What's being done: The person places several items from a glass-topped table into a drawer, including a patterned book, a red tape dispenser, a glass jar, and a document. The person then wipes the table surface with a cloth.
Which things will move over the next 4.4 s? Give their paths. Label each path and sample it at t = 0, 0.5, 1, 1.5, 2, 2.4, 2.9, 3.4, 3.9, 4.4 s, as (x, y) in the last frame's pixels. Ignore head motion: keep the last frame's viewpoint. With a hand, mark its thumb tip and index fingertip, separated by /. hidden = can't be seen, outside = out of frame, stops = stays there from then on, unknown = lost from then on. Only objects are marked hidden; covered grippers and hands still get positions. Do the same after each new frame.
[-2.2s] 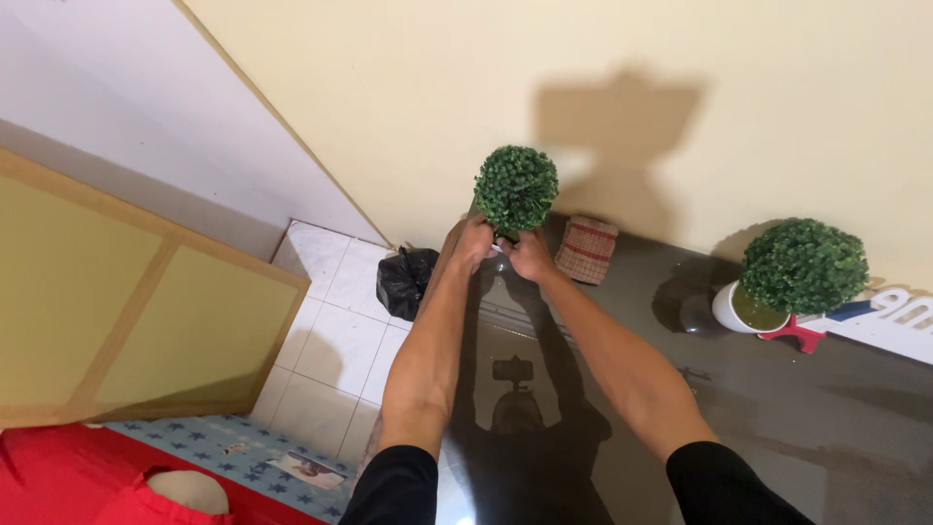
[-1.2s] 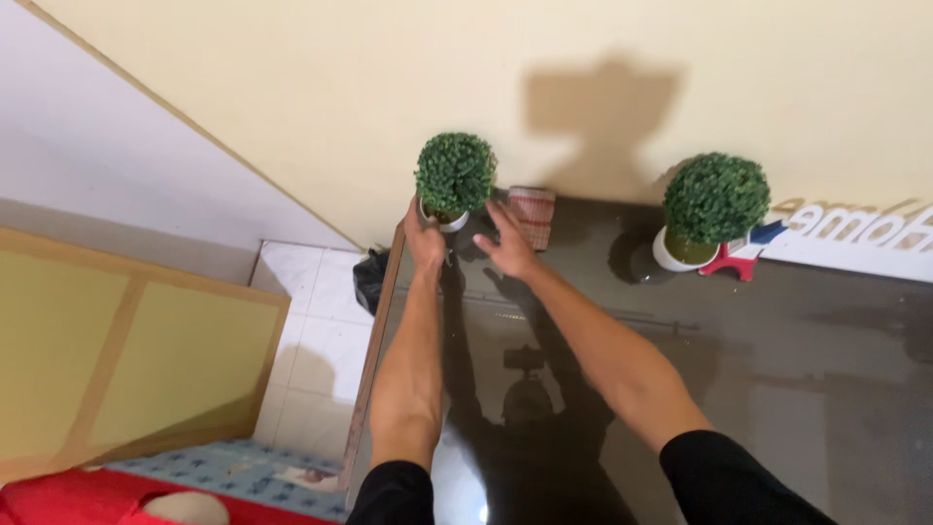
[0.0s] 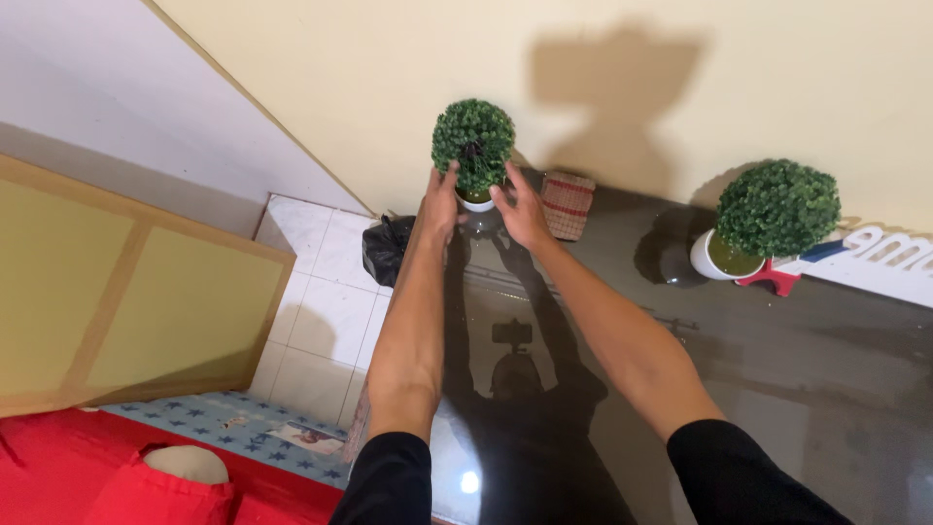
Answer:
round green plant in white pot: (474, 153) (474, 151) (485, 169) (482, 167) (496, 145) stops
round green plant in white pot: (765, 219) (765, 219) (765, 219) (765, 219) (765, 219) (765, 219) (765, 219) (764, 224) (758, 197) (760, 187)
left hand: (452, 164)/(446, 160) (442, 163)/(425, 147) (462, 174)/(439, 147) (448, 165)/(424, 144) (446, 162)/(413, 152) (429, 193)/(395, 195) (658, 220)/(644, 205) (702, 283)/(674, 218) (723, 257)/(704, 216) (740, 242)/(724, 214)
right hand: (492, 189)/(509, 161) (506, 194)/(523, 155) (495, 203)/(513, 164) (507, 210)/(524, 175) (565, 236)/(589, 205) (642, 248)/(641, 253) (735, 267)/(759, 256) (744, 256)/(795, 240) (754, 269)/(779, 265) (766, 282)/(787, 273)

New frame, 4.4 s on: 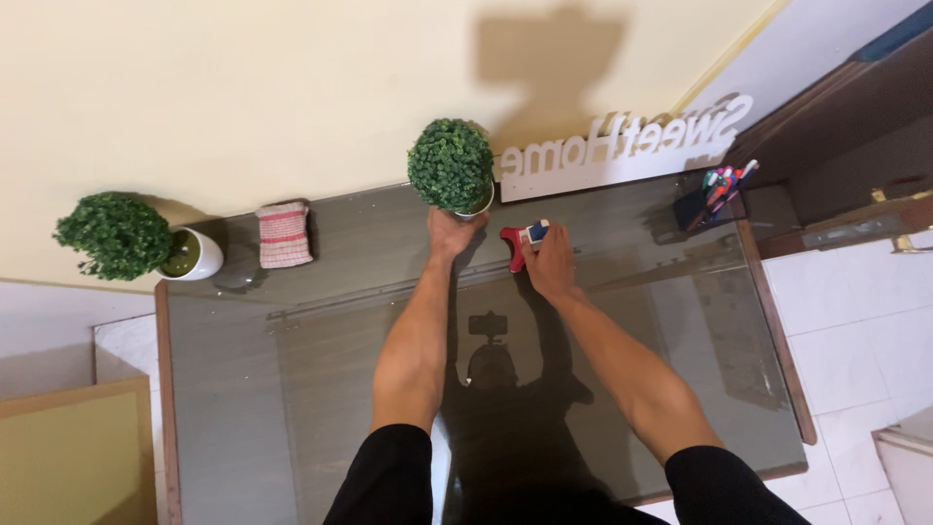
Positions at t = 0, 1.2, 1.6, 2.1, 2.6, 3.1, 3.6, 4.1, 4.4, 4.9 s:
round green plant in white pot: (453, 171) (457, 169) (457, 167) (471, 178) stops
folded red and white checked cloth: (284, 235) (284, 235) (284, 235) (284, 235) (269, 239) (392, 207) (381, 244) (244, 360) (261, 371) (195, 406)
left hand: (487, 216)/(466, 195) (443, 164)/(418, 135) (440, 157)/(412, 130) (397, 173)/(370, 155) (302, 246)/(259, 223) (441, 219)/(426, 185) (420, 233)/(401, 213) (264, 339)/(240, 330) (295, 346)/(267, 335) (208, 393)/(195, 390)
right hand: (523, 240)/(538, 223) (472, 176)/(489, 129) (481, 172)/(496, 129) (476, 194)/(485, 174) (446, 276)/(444, 260) (454, 262)/(452, 253) (457, 267)/(457, 256) (474, 259)/(473, 246) (479, 253)/(478, 239) (488, 298)/(491, 280)

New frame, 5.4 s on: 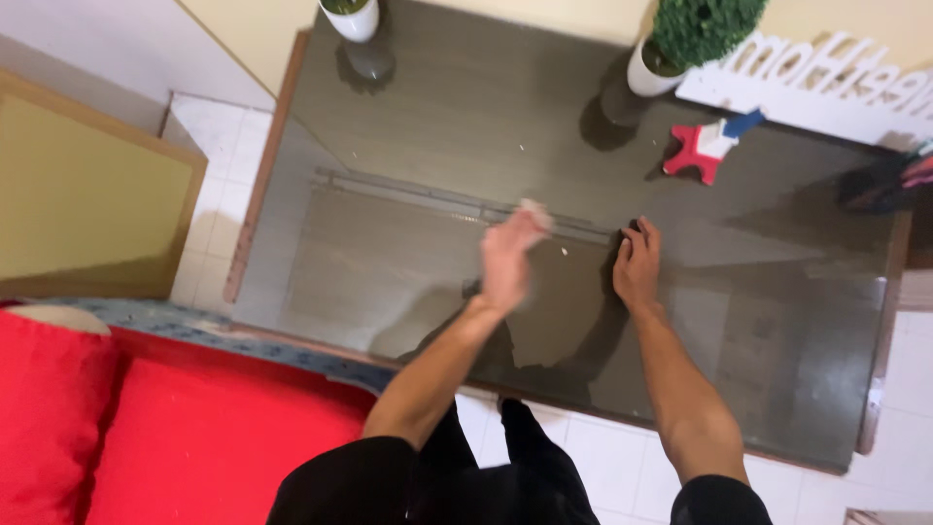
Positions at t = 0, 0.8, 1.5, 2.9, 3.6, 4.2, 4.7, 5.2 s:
folded red and white checked cloth: (531, 222) (478, 169) (473, 170) (338, 119) (321, 218) (357, 267) (319, 285) (281, 318)
left hand: (518, 231)/(537, 223) (505, 181)/(487, 151) (495, 192)/(484, 161) (379, 148)/(365, 115) (357, 236)/(342, 205) (367, 279)/(363, 252) (350, 295)/(326, 270) (318, 322)/(289, 299)
right hand: (626, 239)/(624, 227) (610, 234)/(610, 219) (623, 215)/(627, 201) (464, 157)/(458, 136) (458, 152)/(453, 131) (471, 210)/(467, 183) (490, 302)/(485, 276) (524, 333)/(523, 303)

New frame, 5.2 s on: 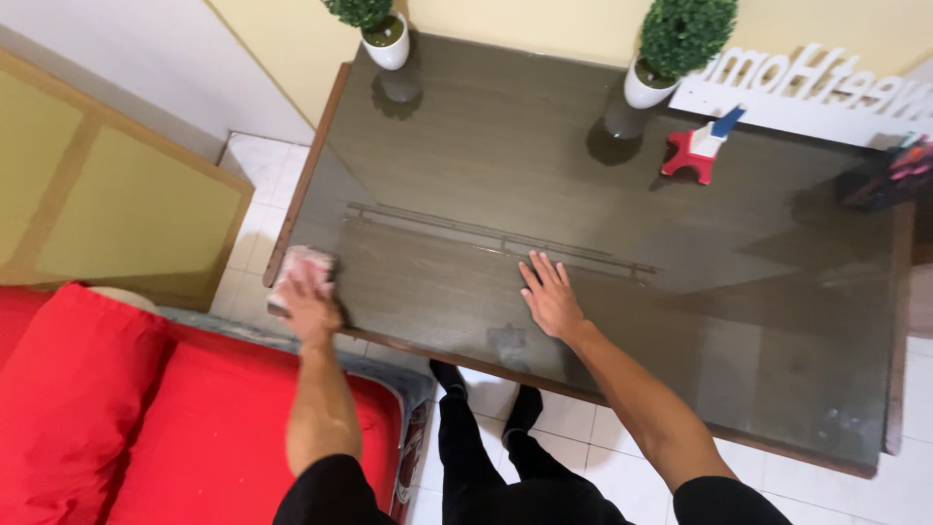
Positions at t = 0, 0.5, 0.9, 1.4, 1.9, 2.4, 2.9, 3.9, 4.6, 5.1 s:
red, white and blue Eiffel Tower model: (703, 144) (703, 144) (703, 144) (703, 144) (703, 144) (703, 144) (703, 144) (662, 176) (675, 337) (655, 500)
folded red and white checked cloth: (302, 280) (456, 291) (491, 212) (533, 293) (390, 230) (304, 233) (273, 245) stops
left hand: (335, 286)/(310, 264) (485, 316)/(461, 284) (520, 242)/(512, 205) (536, 321)/(546, 289) (412, 261)/(403, 223) (330, 242)/(313, 215) (432, 180)/(413, 158) (651, 183)/(653, 162) (656, 331)/(653, 311) (642, 501)/(640, 473)
right hand: (523, 293)/(521, 265) (539, 300)/(535, 276) (594, 303)/(599, 282) (609, 301)/(617, 281) (598, 305)/(601, 286) (607, 278)/(615, 263) (632, 215)/(650, 200) (660, 203)/(670, 177) (686, 334)/(681, 319) (669, 475)/(667, 454)

